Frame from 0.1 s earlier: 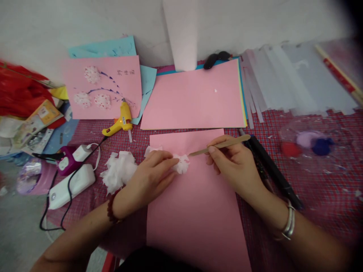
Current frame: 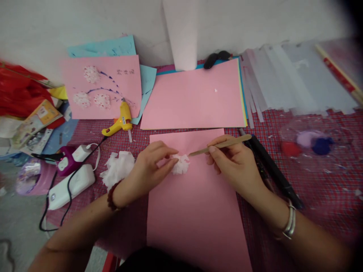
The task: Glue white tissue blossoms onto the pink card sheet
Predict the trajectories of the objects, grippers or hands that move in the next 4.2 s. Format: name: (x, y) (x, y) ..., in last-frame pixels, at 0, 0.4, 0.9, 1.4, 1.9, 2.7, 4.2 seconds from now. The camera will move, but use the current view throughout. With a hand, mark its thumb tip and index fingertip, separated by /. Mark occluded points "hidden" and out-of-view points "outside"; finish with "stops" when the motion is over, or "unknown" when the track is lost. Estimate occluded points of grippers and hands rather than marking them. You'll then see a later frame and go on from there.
flat wooden stick: (220, 146) (231, 144) (222, 146) (215, 147) (210, 148) (220, 147) (221, 144)
small white tissue piece: (180, 157) (188, 150) (186, 157) hidden hidden hidden hidden
left hand: (177, 161)/(180, 154) (185, 151)/(185, 153) (183, 157)/(184, 159) (173, 171)/(169, 155) (172, 172)/(176, 165) (157, 154)/(155, 149) (160, 152)/(164, 151)
right hand: (209, 147)/(211, 149) (217, 145)/(220, 147) (210, 148)/(211, 150) (205, 150)/(206, 151) (199, 150)/(202, 152) (208, 149)/(210, 150) (211, 145)/(212, 147)

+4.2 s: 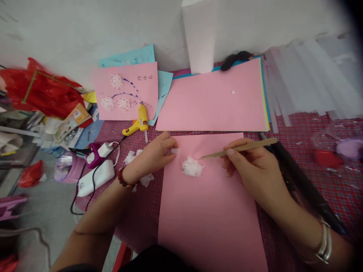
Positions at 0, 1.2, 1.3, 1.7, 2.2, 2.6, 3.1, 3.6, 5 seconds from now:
flat wooden stick: (238, 149) (244, 150) (241, 150) (233, 154) (244, 153) (242, 152) (242, 151) (243, 151) (237, 155)
small white tissue piece: (176, 151) (203, 161) (203, 162) hidden hidden hidden hidden hidden hidden
small white tissue piece: hidden hidden hidden (171, 146) (171, 146) (171, 146) (170, 146) (170, 146) (191, 133)
left hand: (174, 153)/(177, 152) (202, 161)/(200, 167) (202, 161)/(201, 166) (187, 175)/(186, 160) (186, 173)/(184, 160) (169, 157)/(169, 152) (165, 144)/(169, 146) (168, 147)/(173, 143) (186, 137)/(188, 139)
right hand: (228, 149)/(228, 151) (232, 150)/(233, 155) (229, 152)/(228, 156) (223, 157)/(221, 159) (229, 152)/(231, 155) (230, 152)/(230, 154) (230, 151)/(234, 154) (229, 152)/(230, 155) (226, 157)/(223, 160)

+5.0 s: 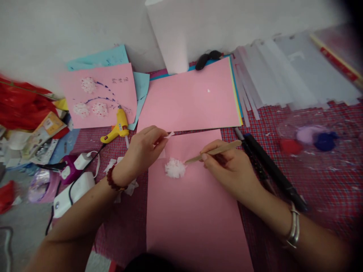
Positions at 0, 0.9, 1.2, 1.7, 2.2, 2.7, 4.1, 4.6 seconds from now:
flat wooden stick: (213, 153) (217, 152) (209, 153) (214, 151) (216, 148) (208, 147) (188, 143) (188, 143)
small white tissue piece: (171, 134) (183, 163) hidden hidden hidden hidden hidden hidden
small white tissue piece: hidden hidden hidden (158, 155) (162, 153) (149, 163) (159, 161) (172, 162)
left hand: (166, 139)/(167, 141) (182, 160)/(183, 166) (168, 164)/(172, 155) (160, 181)/(164, 170) (160, 160)/(159, 159) (145, 166)/(146, 169) (152, 163)/(158, 167) (167, 166)/(170, 170)
right hand: (204, 156)/(201, 159) (205, 156)/(203, 158) (201, 156)/(199, 160) (203, 152)/(206, 156) (204, 150)/(207, 153) (204, 148)/(203, 146) (186, 143)/(186, 145) (187, 143)/(187, 144)

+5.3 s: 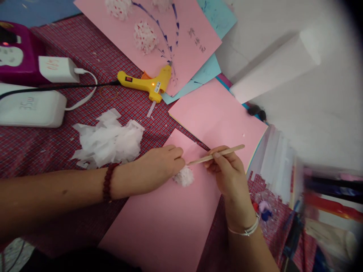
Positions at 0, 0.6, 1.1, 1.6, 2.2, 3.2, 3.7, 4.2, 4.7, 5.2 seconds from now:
flat wooden stick: (216, 155) (204, 143) (211, 146) (238, 150) outside (234, 227) (227, 250) (232, 245) (232, 254) (221, 259)
small white tissue piece: (186, 165) (183, 163) (185, 164) (190, 158) (180, 177) (181, 163) hidden hidden hidden hidden
left hand: (174, 167)/(176, 170) (173, 161)/(177, 166) (181, 161)/(178, 166) (187, 157)/(180, 162) (168, 182)/(174, 178) (176, 168)/(172, 166) (155, 187)/(165, 174) (190, 196)/(192, 175) (187, 182)/(184, 176) (139, 190)/(135, 187)
right hand: (214, 152)/(211, 154) (197, 145)/(199, 147) (205, 144)/(206, 147) (237, 149)/(236, 150) (238, 267)/(234, 247) (234, 223)/(230, 214) (226, 236)/(223, 218) (229, 233)/(225, 216) (229, 236)/(225, 217) (223, 241)/(216, 227)

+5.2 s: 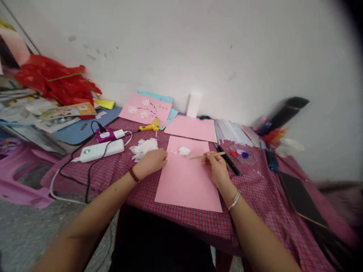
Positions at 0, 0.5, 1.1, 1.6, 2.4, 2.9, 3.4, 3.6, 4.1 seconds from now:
flat wooden stick: (208, 156) (206, 156) (202, 160) (197, 174) stops
left hand: (166, 160)/(164, 163) (168, 150)/(172, 152) (169, 155)/(169, 156) (178, 159)/(177, 160) (175, 162)/(186, 152) (181, 158)/(180, 161) (178, 161)/(179, 162) (180, 161)/(181, 162) (181, 162)/(180, 166)
right hand: (207, 153)/(205, 155) (207, 154)/(206, 155) (203, 162)/(200, 159) (182, 162)/(181, 152) (186, 158)/(188, 160) (187, 157)/(190, 159) (187, 156)/(189, 158) (186, 156)/(186, 156) (185, 158)/(189, 160)

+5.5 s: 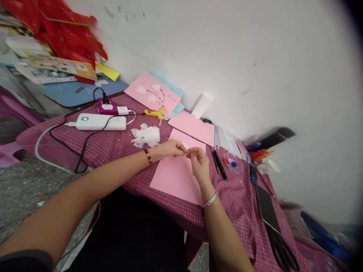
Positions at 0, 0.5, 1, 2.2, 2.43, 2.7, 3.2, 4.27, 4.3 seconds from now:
flat wooden stick: (194, 170) (194, 170) (194, 170) (198, 153) (204, 151) (200, 148) (184, 126) (182, 115) (182, 115)
yellow hot glue gun: (158, 113) (158, 113) (158, 113) (158, 113) (158, 113) (158, 113) (158, 113) (168, 110) (171, 111)
left hand: (184, 154)/(186, 155) (185, 159)/(191, 150) (188, 141)/(187, 156) (170, 140)/(171, 143) (171, 142)/(172, 145) (170, 143)/(171, 145) (176, 150)/(181, 154) (158, 110)/(156, 111) (159, 110)/(158, 113)
right hand: (193, 154)/(190, 152) (185, 156)/(186, 154) (189, 155)/(189, 154) (199, 162)/(196, 160) (204, 156)/(201, 152) (199, 151)/(202, 151) (187, 129)/(183, 131) (161, 100)/(156, 104) (163, 99)/(158, 103)

